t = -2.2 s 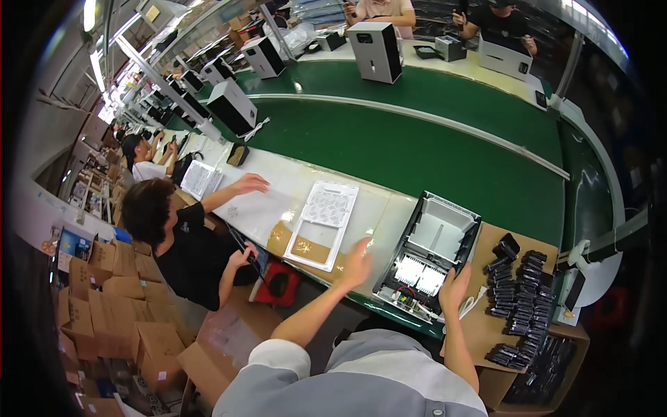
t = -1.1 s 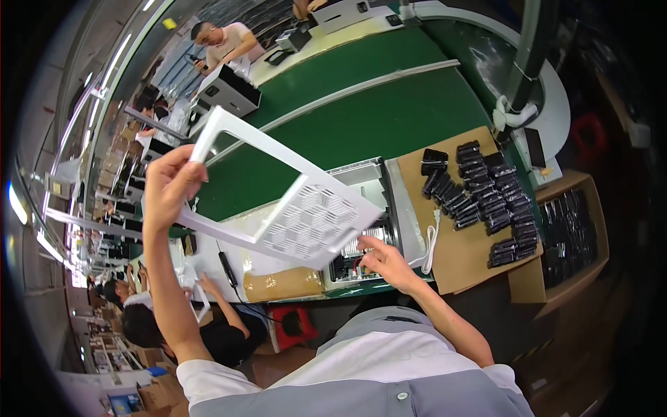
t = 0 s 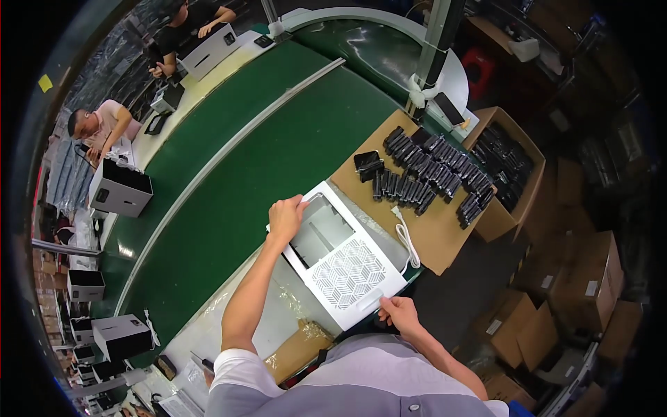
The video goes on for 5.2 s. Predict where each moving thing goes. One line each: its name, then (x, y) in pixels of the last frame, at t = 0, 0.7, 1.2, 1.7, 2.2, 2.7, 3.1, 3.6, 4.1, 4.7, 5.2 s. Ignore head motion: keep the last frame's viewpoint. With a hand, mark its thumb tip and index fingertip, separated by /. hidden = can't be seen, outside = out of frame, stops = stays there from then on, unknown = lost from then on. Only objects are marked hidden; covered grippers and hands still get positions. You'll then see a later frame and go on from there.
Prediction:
white vented cover panel: (338, 255) (336, 258) (339, 254) (337, 258) (335, 257) (317, 248) hidden hidden hidden hidden hidden
white and black appliance housing with cord: (340, 255) (340, 255) (346, 254) (346, 259) (351, 256) (348, 255) (311, 250) (310, 243) stops
black control faceplate: hidden hidden hidden hidden hidden (410, 206) (427, 215) (439, 228) (418, 241) (414, 252) (422, 257)
black control faceplate: hidden hidden hidden hidden hidden hidden (430, 217) (445, 230) (432, 241) (434, 221) (434, 221)
left hand: (307, 202)/(299, 207) (302, 206)/(298, 205) (304, 210)/(291, 208) (304, 207)/(291, 206) (359, 291)/(351, 288) (356, 305)/(341, 302) (254, 234)/(252, 241) (368, 233)/(367, 230) (415, 239)/(413, 242) (398, 251)/(398, 257) (407, 256)/(408, 257)
right hand: (382, 299)/(379, 312) (381, 298)/(378, 312) (321, 325)/(313, 302) (341, 301)/(340, 270) (422, 249)/(419, 246) (413, 204)/(410, 207) (433, 215)/(433, 220) (449, 232)/(448, 237) (435, 241)/(434, 247) (424, 234)/(416, 234) (424, 245)/(415, 252)

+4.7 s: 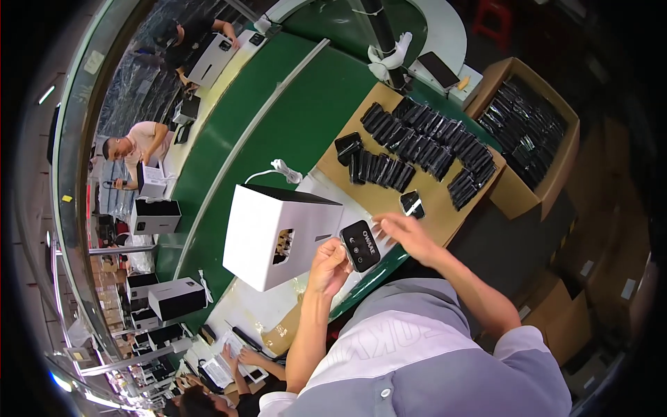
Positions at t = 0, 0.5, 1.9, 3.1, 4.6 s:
left hand: (340, 245)/(343, 251) (343, 252)/(349, 252) (332, 245)/(336, 244) (332, 252)/(329, 237) (345, 260)/(351, 255)
right hand: (384, 225)/(382, 223) (366, 240)/(361, 246) (376, 266)/(374, 242) (352, 257)/(360, 223) (376, 242)/(373, 250)

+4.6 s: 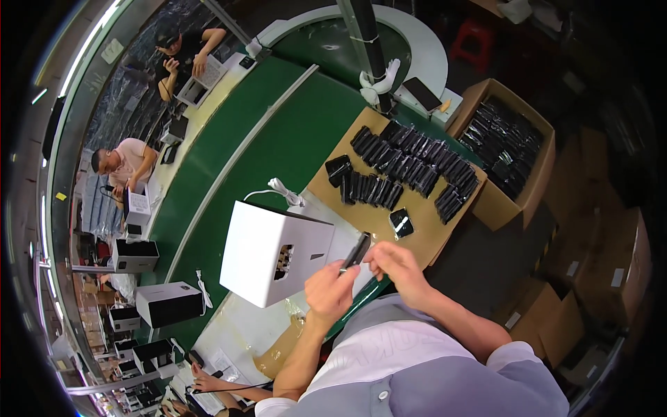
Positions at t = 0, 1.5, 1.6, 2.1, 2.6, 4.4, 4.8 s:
white and black appliance housing with cord: (274, 252) (279, 263) (280, 265) (277, 265) (275, 263) (274, 246) (238, 131)
black control faceplate: (356, 253) (306, 255) (305, 256) (301, 256) (301, 260) (309, 244) (273, 134)
left hand: (347, 272)/(353, 265) (244, 247)/(241, 239) (245, 248)/(242, 239) (246, 248)/(244, 239) (250, 251)/(242, 239) (250, 249)/(252, 250) (219, 129)/(218, 134)
right hand: (376, 252)/(372, 260) (304, 252)/(317, 258) (303, 253)/(316, 258) (300, 255)/(313, 258) (298, 258)/(312, 261) (366, 39)/(397, 18) (351, 26)/(371, 9)

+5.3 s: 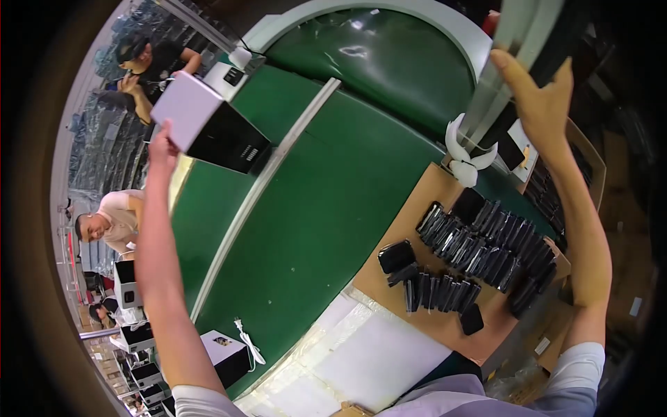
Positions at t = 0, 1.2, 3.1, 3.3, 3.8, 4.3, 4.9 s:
white and black appliance housing with cord: (212, 125) (174, 229) stops
white and black appliance housing with cord: (224, 358) (202, 360) (375, 374) stops
white vented cover panel: hidden (307, 412) (313, 394) (310, 395) outside (410, 410) (377, 386)
left hand: (168, 116)/(174, 119) (185, 384)/(175, 367) (335, 394)/(330, 397) (336, 393)/(329, 396) outside (324, 405)/(312, 392) (317, 347)/(312, 343)
right hand: (498, 53)/(510, 23) (499, 245)/(499, 227) (459, 344)/(455, 335) (459, 351)/(453, 342) outside/(415, 390) (484, 384)/(472, 372) (425, 392)/(422, 403)

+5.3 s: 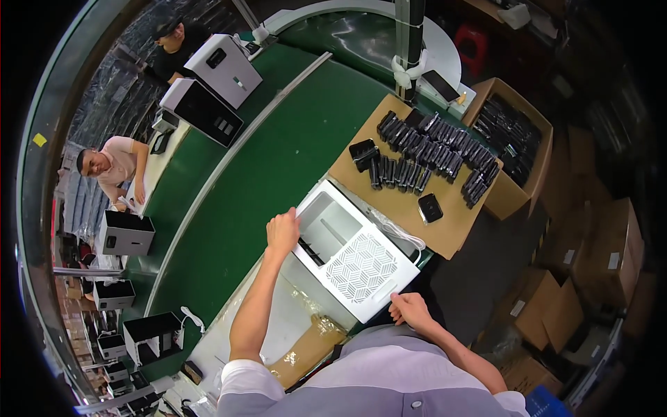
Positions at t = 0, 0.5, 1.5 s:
left hand: (300, 219)/(295, 213) (319, 202)/(313, 187) (386, 307)/(373, 299)
right hand: (392, 295)/(392, 311) (323, 321)/(310, 301) (439, 233)/(436, 225)

